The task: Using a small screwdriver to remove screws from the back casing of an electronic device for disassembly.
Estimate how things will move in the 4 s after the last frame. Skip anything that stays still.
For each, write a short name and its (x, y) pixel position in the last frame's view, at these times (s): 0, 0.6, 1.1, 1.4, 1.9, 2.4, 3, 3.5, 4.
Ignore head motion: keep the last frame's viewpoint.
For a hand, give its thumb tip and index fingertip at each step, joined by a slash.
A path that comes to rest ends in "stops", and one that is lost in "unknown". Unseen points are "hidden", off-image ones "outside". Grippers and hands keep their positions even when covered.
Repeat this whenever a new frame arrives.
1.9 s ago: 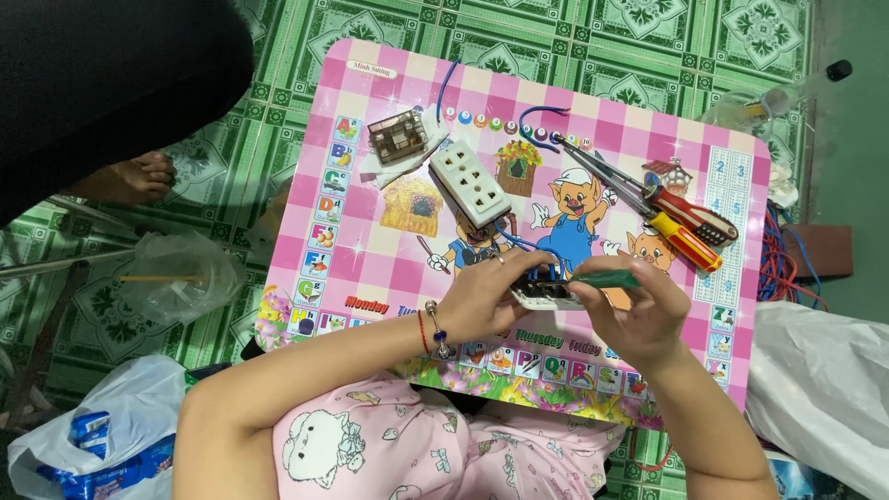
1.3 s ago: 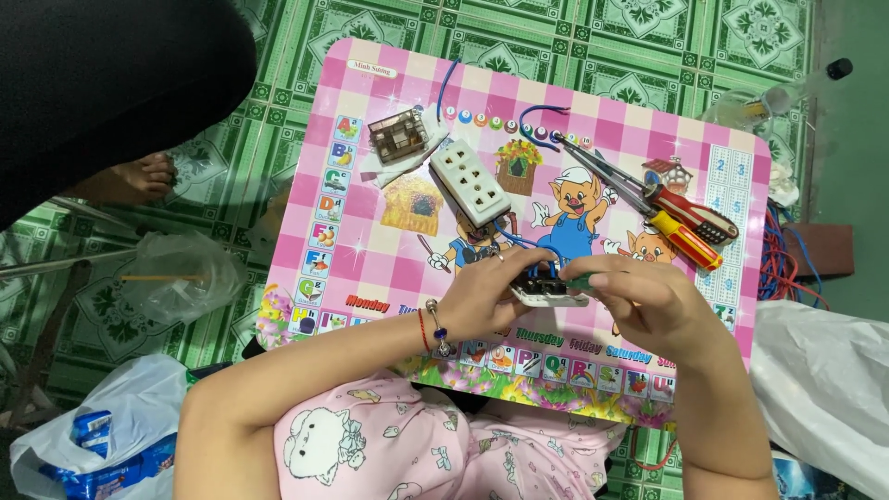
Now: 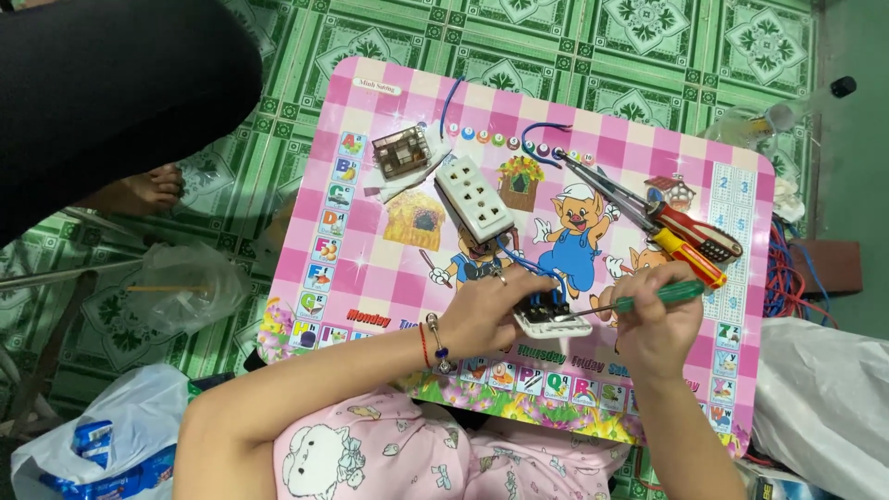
green-handled screwdriver: (636, 301) (622, 336) (597, 348) (595, 350) (604, 339) (602, 348) (594, 358) (596, 347) (597, 347)
white socket plate with black terminals: (550, 318) (547, 308) stops
left hand: (525, 322)/(549, 285) (528, 313)/(553, 279) (523, 303)/(546, 275) (522, 302)/(544, 274) (523, 301)/(549, 274) (524, 304)/(549, 276) stops
right hand: (643, 285)/(652, 282) (624, 337)/(635, 338) (583, 347)/(601, 357) (582, 348)/(599, 358) (600, 339)/(611, 341) (595, 342)/(605, 365) (584, 351)/(598, 367) (589, 345)/(600, 351) (589, 341)/(600, 349)

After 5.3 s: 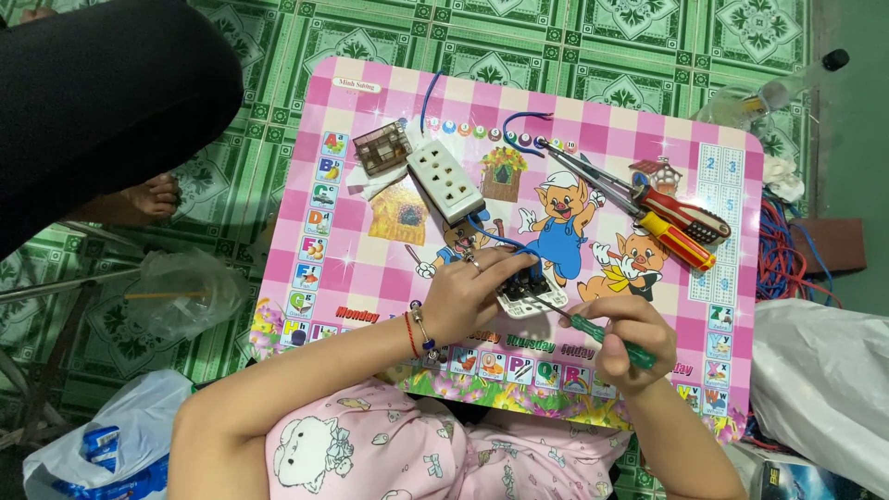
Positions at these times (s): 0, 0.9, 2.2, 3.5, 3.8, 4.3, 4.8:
green-handled screwdriver: (592, 329) (590, 328) (587, 324) (585, 320) (582, 321) (581, 326) (644, 304)
right hand: (615, 336)/(614, 336) (611, 355)/(620, 344) (570, 322)/(603, 353) (585, 313)/(609, 330) (584, 313)/(600, 335) (575, 322)/(588, 347) (606, 287)/(638, 304)

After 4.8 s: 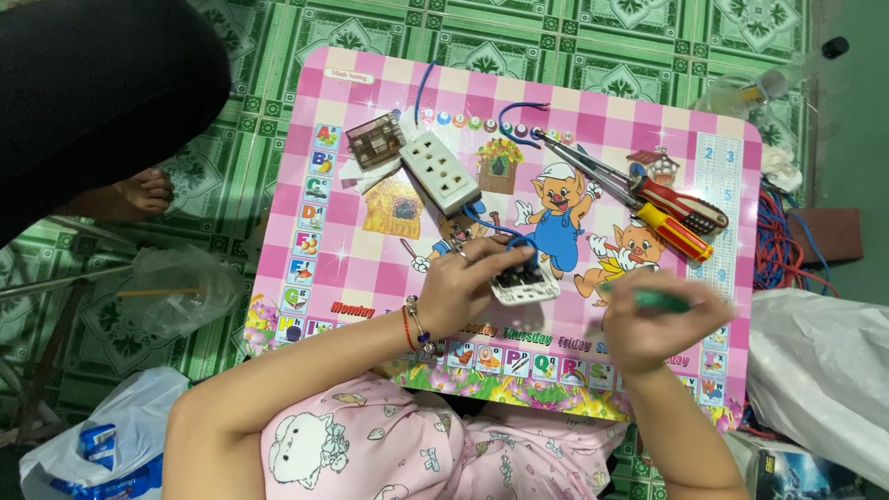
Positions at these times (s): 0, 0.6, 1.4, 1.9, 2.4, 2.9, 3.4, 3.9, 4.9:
green-handled screwdriver: (642, 296) (633, 240) (646, 256) (500, 276) (630, 258) (622, 292) (594, 321) (588, 328) (609, 321)
white socket plate with black terminals: (524, 281) (517, 272) (526, 286) (514, 239) (538, 293) (536, 287) stops
white power strip: (439, 172) (439, 172) (439, 172) (451, 193) (444, 175) stops
left hand: (505, 279)/(528, 254) (503, 286)/(509, 233) (502, 269)/(538, 244) (499, 284)/(502, 288) (513, 288)/(535, 244) (519, 292)/(532, 243) (511, 275)/(533, 241) stops
right hand: (603, 279)/(636, 296) (658, 241)/(664, 235) (687, 234)/(670, 241) (489, 280)/(480, 263) (619, 247)/(595, 229) (641, 288)/(636, 287) (600, 325)/(607, 322) (576, 326)/(591, 331) (610, 324)/(633, 326)

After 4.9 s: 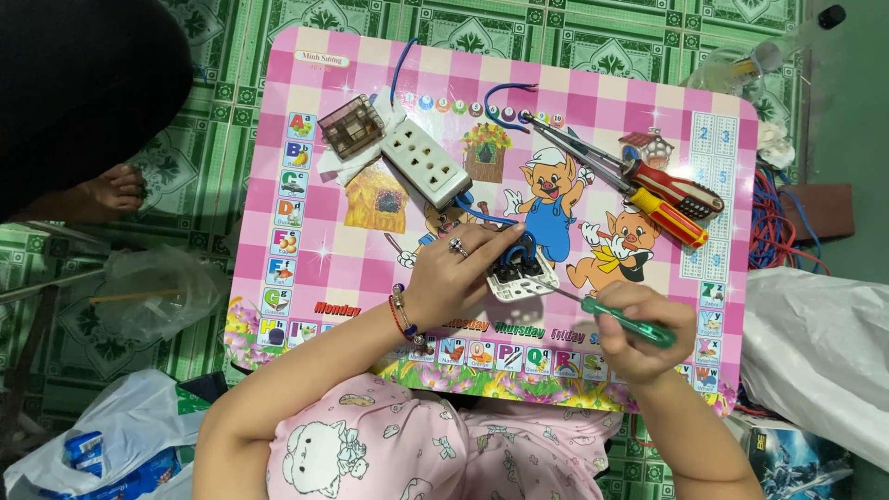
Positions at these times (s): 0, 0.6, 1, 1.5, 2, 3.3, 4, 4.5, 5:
green-handled screwdriver: (603, 312) (582, 305) (582, 304) (585, 314) stops
right hand: (605, 315)/(628, 317) (575, 308)/(600, 313) (578, 308)/(597, 308) (590, 321)/(603, 320) (585, 319)/(603, 323) (581, 314)/(598, 322) (591, 341)/(599, 336) (597, 344)/(610, 333) (587, 330)/(601, 328)

